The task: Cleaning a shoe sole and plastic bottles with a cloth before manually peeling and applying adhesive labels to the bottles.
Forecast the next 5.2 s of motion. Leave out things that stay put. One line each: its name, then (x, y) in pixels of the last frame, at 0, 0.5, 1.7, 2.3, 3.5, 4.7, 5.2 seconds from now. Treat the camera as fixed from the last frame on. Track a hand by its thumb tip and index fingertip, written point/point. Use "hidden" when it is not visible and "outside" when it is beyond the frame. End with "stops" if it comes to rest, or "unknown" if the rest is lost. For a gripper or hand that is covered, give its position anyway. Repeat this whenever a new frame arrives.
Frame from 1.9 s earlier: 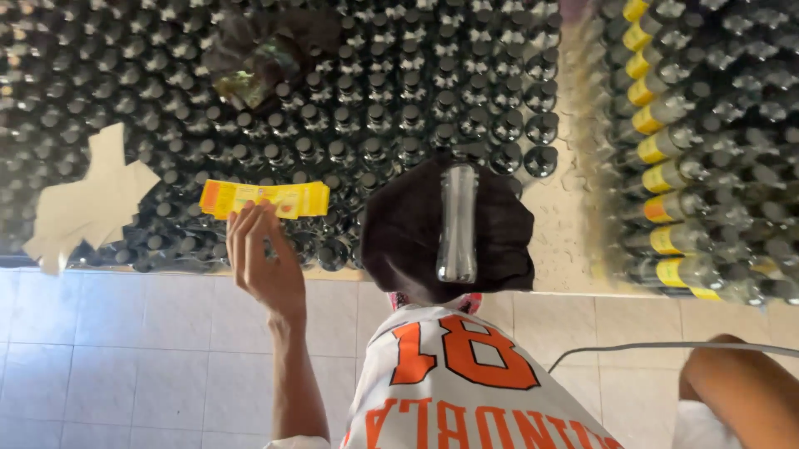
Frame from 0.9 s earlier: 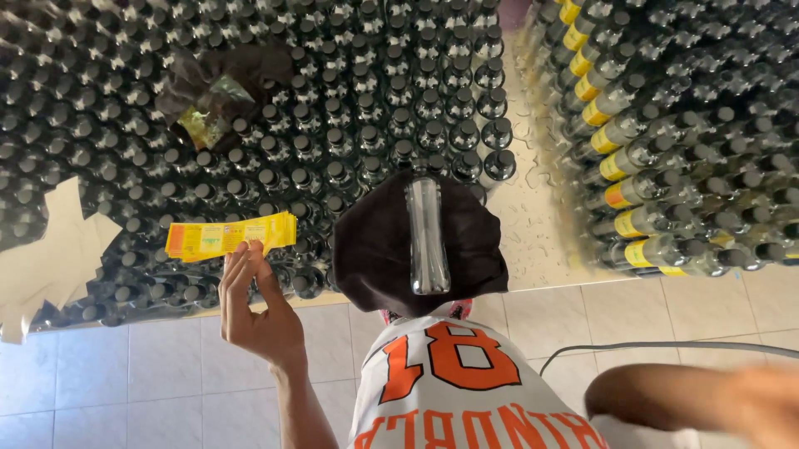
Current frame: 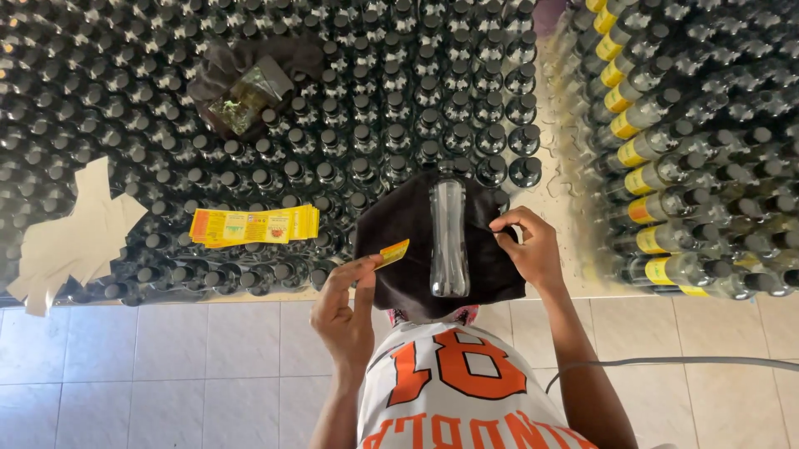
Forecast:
yellow adhesive label: (391, 254) (408, 260) (469, 272) (489, 272) (517, 247) (468, 232) (543, 242)
white label backing paper: hidden hidden hidden hidden (500, 280) (328, 249) (36, 255)
left hand: (375, 278)/(373, 275) (377, 261)/(381, 249) (467, 272)/(465, 260) (477, 274)/(478, 257) (477, 304)/(477, 255) (247, 257)/(266, 228) outside
right hand: (499, 238)/(495, 230) (499, 228)/(494, 225) (466, 283)/(470, 259) (480, 272)/(487, 259) (559, 264)/(560, 256) (542, 235)/(541, 229) (598, 255)/(597, 238)

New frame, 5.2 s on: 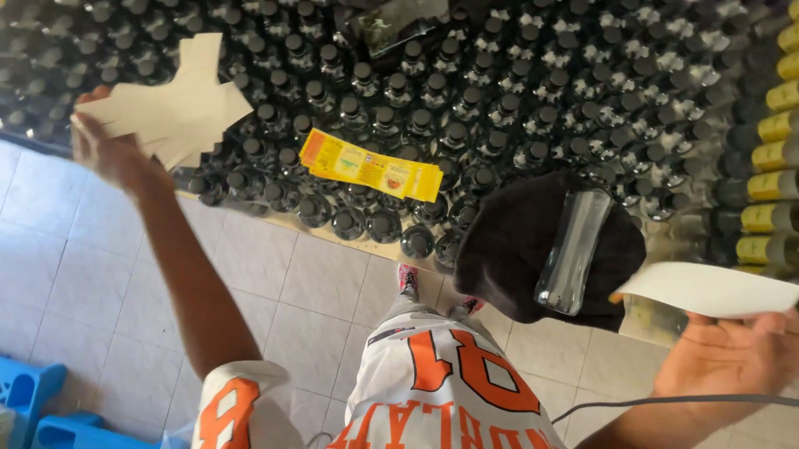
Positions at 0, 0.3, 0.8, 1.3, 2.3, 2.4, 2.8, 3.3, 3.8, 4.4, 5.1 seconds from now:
clear plastic bottle with black cap: (574, 247) (574, 247) (574, 247) (577, 227) (621, 235) (613, 228) (605, 230) (622, 228) (613, 226) stops
yellow adhesive label: (709, 289) (704, 293) (609, 278) (441, 242) (467, 244) (468, 246) (489, 253) (485, 260) (492, 267) (535, 248) (580, 274)
white label backing paper: (144, 110) (163, 119) hidden hidden hidden hidden hidden hidden hidden hidden hidden
left hand: (79, 113)/(97, 97) (99, 120)/(71, 114) (593, 317)/(605, 259) (427, 237)/(424, 220) (452, 236)/(453, 213) (453, 236)/(453, 215) (468, 244)/(469, 231) (475, 250)/(471, 234) (476, 252)/(474, 241) (510, 243)/(505, 234) (560, 270)/(550, 253)
right hand: (767, 324)/(769, 306) (769, 332)/(776, 317) (615, 304)/(618, 288) (548, 239)/(601, 220) (589, 263)/(607, 220) (575, 260)/(615, 220) (566, 247)/(612, 221) (581, 239)/(611, 220) (629, 239)/(656, 226) (650, 275)/(648, 244) (598, 275)/(600, 277)

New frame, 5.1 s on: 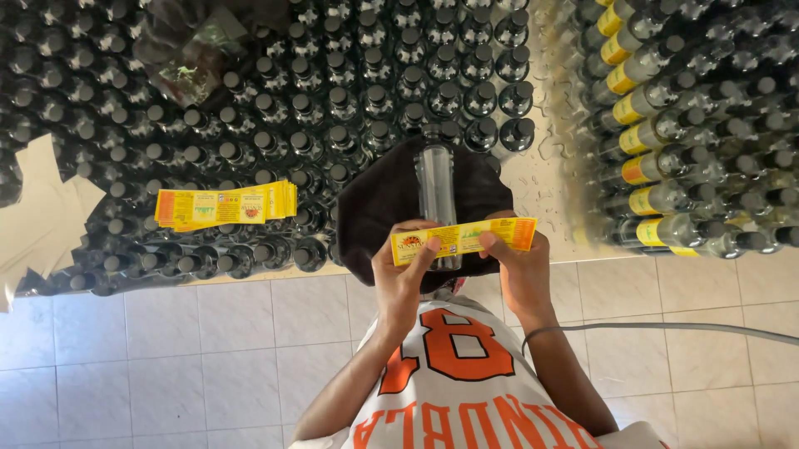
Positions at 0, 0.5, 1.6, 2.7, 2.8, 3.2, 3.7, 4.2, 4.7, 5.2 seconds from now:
yellow adhesive label: (463, 238) (447, 219) (439, 192) stops
left hand: (437, 245)/(428, 231) (424, 216)/(413, 201) (417, 191)/(407, 173) (417, 192)/(407, 176) (417, 192)/(408, 176) (421, 191)/(408, 176) (425, 189)/(408, 176) (426, 187)/(410, 174) (425, 188)/(409, 173) (414, 192)/(403, 180)
right hand: (481, 232)/(488, 231) (470, 215)/(476, 221) (463, 186)/(468, 193) (463, 189)/(468, 196) (462, 189)/(467, 196) (457, 191)/(464, 195) (457, 189)/(473, 187) (465, 200)/(480, 172) (443, 201)/(452, 167) (445, 257)/(455, 229)

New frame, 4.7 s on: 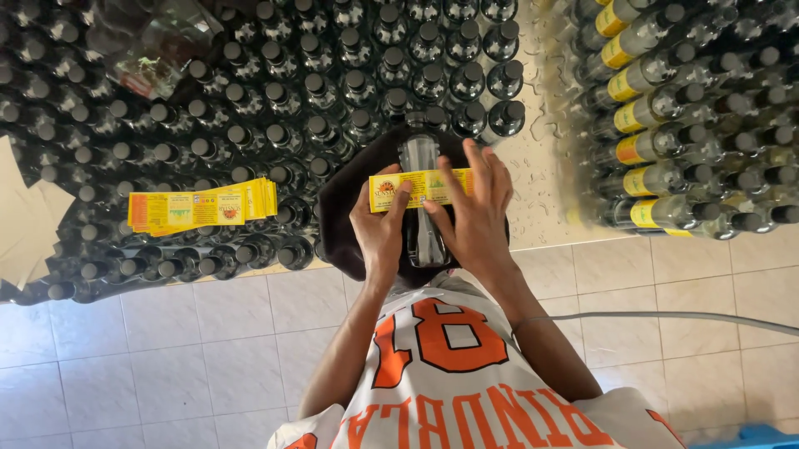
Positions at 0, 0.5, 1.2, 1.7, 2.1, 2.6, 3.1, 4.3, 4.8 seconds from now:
clear plastic bottle with black cap: (424, 197) (422, 200) (469, 160) (471, 181) (442, 189) (431, 202) (429, 214) (436, 207) (437, 207)
yellow adhesive label: (422, 188) (422, 192) (469, 187) (466, 230) (446, 240) (432, 241) (456, 252) (456, 224) (461, 227)
left hand: (412, 185)/(395, 169) (400, 190)/(389, 176) (446, 247)/(429, 214) (443, 240)/(431, 189) (397, 215)/(418, 169) (399, 214)/(412, 167) (410, 237)/(430, 184) (480, 231)/(450, 192) (478, 211)/(450, 174)
right hand: (430, 199)/(439, 162) (434, 257)/(445, 226) (431, 244)/(443, 206) (429, 228)/(486, 178) (435, 228)/(475, 185) (428, 244)/(462, 199) (424, 276)/(450, 219) (436, 266)/(468, 222) (442, 252)/(479, 217)

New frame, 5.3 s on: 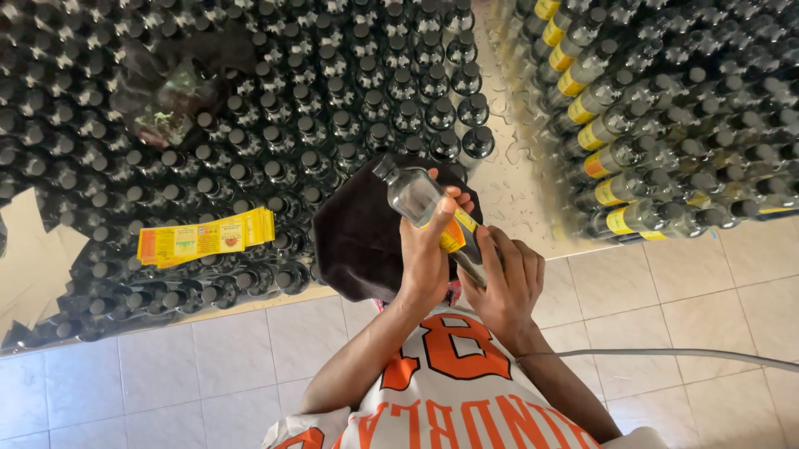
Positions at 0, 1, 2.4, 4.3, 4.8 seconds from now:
clear plastic bottle with black cap: (434, 217) (455, 213) (603, 268) hidden hidden
yellow adhesive label: (456, 229) (462, 217) (575, 271) hidden hidden
left hand: (454, 200)/(439, 174) (485, 220)/(475, 194) (567, 296)/(586, 244) unknown
right hand: (464, 247)/(479, 225) (479, 245)/(492, 228) (634, 278)/(642, 254) unknown

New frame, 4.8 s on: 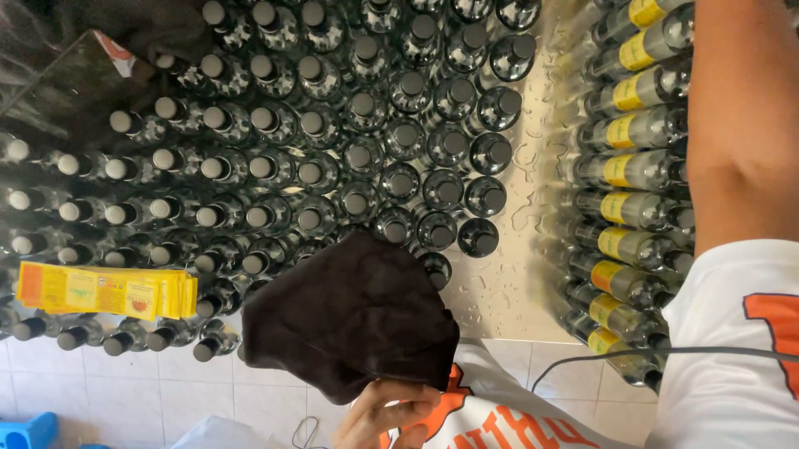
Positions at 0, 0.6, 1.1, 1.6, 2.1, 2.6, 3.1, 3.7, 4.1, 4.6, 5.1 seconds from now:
black cloth: (352, 314) (352, 314) (352, 314) (352, 314) (375, 349) (407, 338) (407, 328) (425, 338) (412, 335) (389, 330) (396, 325)
clear plastic bottle with black cap: (478, 237) (478, 237) (528, 271) outside (405, 367) (348, 390) (356, 418) (356, 418) (356, 418) (367, 406) (379, 392)
left hand: (434, 420)/(425, 418) outside outside/(373, 440) (317, 374)/(282, 341) (304, 393)/(305, 398) outside/(371, 412) (315, 398)/(326, 339) (299, 396)/(318, 347) (307, 362)/(330, 329) (352, 435)/(357, 366) (370, 413)/(361, 344)

